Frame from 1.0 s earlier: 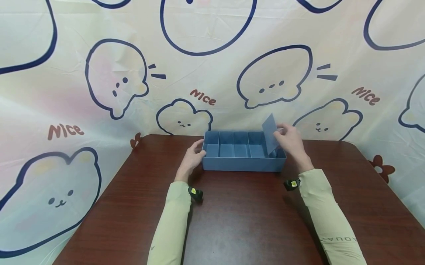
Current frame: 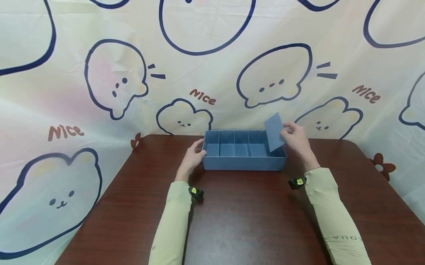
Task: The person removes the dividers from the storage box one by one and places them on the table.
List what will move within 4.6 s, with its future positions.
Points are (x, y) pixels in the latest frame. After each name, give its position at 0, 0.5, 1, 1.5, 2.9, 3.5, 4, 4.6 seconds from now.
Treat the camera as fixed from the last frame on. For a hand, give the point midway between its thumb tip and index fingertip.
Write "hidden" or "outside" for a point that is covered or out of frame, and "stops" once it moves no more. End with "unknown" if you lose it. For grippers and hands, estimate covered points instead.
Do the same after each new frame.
blue plastic divider: (274, 132) (279, 133) (283, 133) (289, 135) (307, 147) (312, 157) (317, 165) (321, 171)
right hand: (277, 128) (282, 128) (288, 129) (296, 131) (313, 139) (316, 148) (320, 156) (323, 163)

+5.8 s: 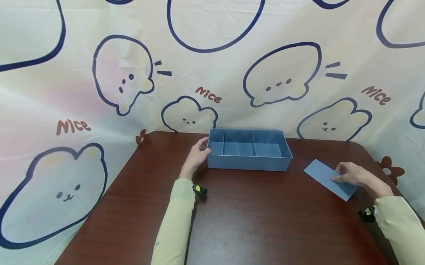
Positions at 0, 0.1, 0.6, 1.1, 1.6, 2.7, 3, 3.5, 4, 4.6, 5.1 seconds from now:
right hand: (330, 177) (330, 177) (330, 178) (322, 167) (312, 154) (291, 139) (285, 136) (278, 136) (271, 136) (261, 136) (257, 138)

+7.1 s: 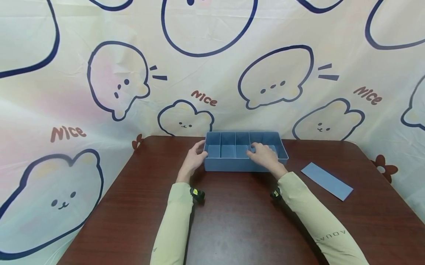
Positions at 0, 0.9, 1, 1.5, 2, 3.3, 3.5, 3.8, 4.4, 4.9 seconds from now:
blue plastic divider: (250, 145) (251, 145) (251, 145) (251, 145) (251, 142) (252, 138) (252, 137) (253, 136) (253, 137) (255, 140)
right hand: (246, 149) (247, 149) (247, 149) (247, 147) (248, 144) (249, 138) (250, 138) (252, 136) (255, 135) (261, 140)

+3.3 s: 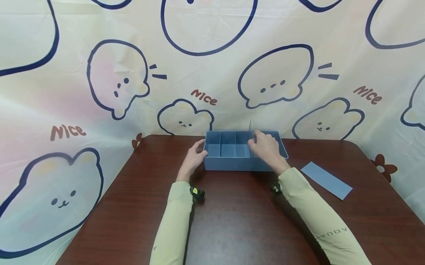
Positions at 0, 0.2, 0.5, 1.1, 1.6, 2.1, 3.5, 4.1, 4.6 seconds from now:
blue plastic divider: (252, 137) (251, 136) (253, 135) (253, 136) (255, 139) (261, 142) (275, 161) (274, 170) (279, 177)
right hand: (249, 137) (250, 137) (252, 135) (255, 134) (261, 139) (268, 143) (282, 161) (281, 164) (283, 169)

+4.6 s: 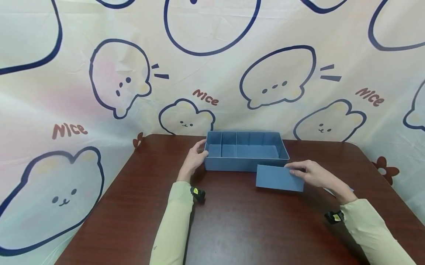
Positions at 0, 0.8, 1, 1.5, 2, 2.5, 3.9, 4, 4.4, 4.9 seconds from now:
blue plastic divider: (280, 178) (284, 184) (285, 184) (285, 188) (285, 188) (286, 190) (281, 190) stops
right hand: (284, 170) (284, 176) (284, 177) (283, 181) (283, 184) (283, 184) (271, 157) (269, 154) (262, 146) (251, 142)

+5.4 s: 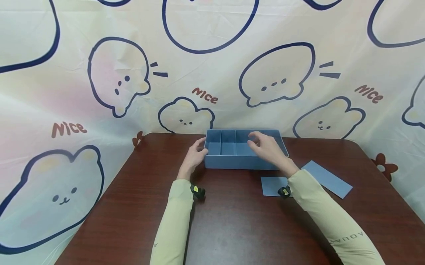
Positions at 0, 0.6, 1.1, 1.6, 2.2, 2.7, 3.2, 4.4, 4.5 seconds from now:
right hand: (243, 139) (238, 139) (237, 138) (234, 136) (232, 139) stops

